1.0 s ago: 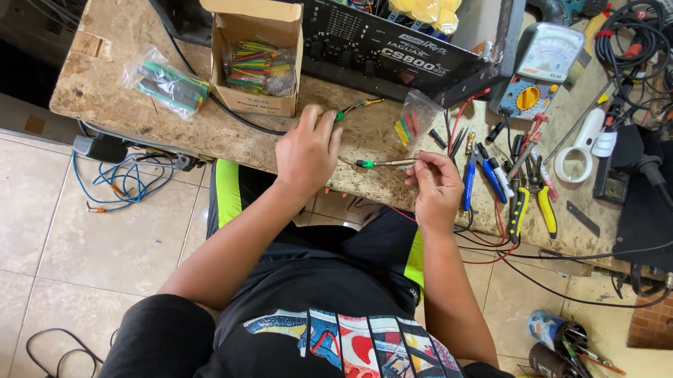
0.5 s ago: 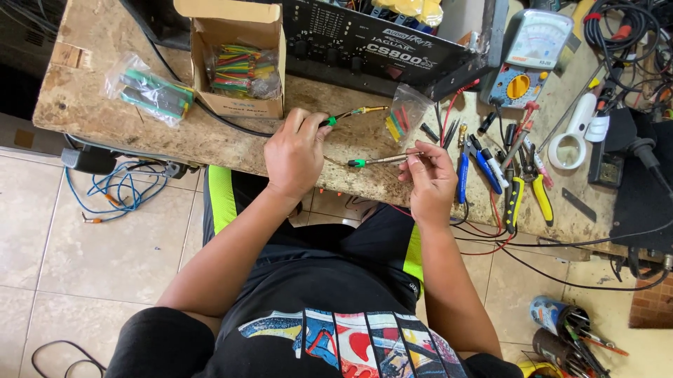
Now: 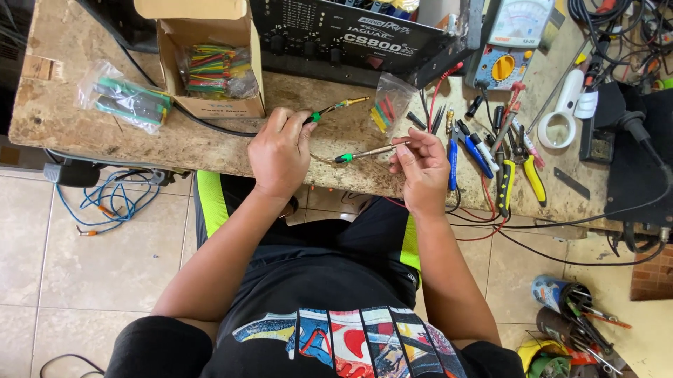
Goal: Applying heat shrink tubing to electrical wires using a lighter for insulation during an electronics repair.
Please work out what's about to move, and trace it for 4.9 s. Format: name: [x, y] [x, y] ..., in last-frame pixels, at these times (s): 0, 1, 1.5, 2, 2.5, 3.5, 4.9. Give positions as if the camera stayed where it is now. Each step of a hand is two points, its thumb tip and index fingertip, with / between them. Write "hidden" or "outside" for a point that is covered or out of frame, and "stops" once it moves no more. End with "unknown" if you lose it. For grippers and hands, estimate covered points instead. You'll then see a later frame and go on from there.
black cable with gold plug and green collar: [328, 109] [334, 124] [344, 142] [347, 146] [341, 141] [338, 136] [320, 142]
silver plug with green collar: [368, 152] [365, 154] [355, 166] [355, 166] [355, 166] [355, 166] hidden
plastic bag of green and black heat shrink tubing: [128, 101] [128, 101] [128, 101] [128, 101] [128, 101] [128, 101] [145, 103]
left hand: [314, 123]/[308, 116] [315, 128]/[316, 120] [336, 144]/[337, 138] [351, 150]/[349, 141] [330, 146]/[329, 135] [331, 145]/[329, 133] [128, 101]/[112, 86]
right hand: [402, 148]/[411, 133] [388, 147]/[396, 132] [365, 148]/[365, 138] [366, 150]/[365, 143] [374, 146]/[369, 140] [372, 145]/[377, 134] [279, 147]/[283, 116]

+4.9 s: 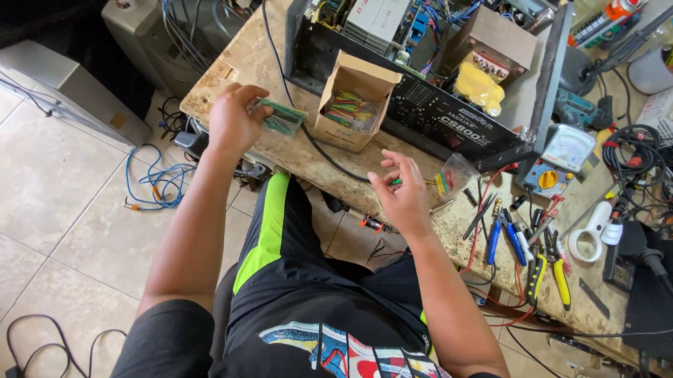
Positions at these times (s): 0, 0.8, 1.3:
plastic bag of green and black heat shrink tubing: [278, 116] [363, 110] hidden
left hand: [271, 109]/[267, 96] [344, 93]/[343, 93] [339, 121]/[337, 132]
right hand: [372, 175]/[383, 154] [364, 141]/[397, 102] [351, 143]/[368, 93]

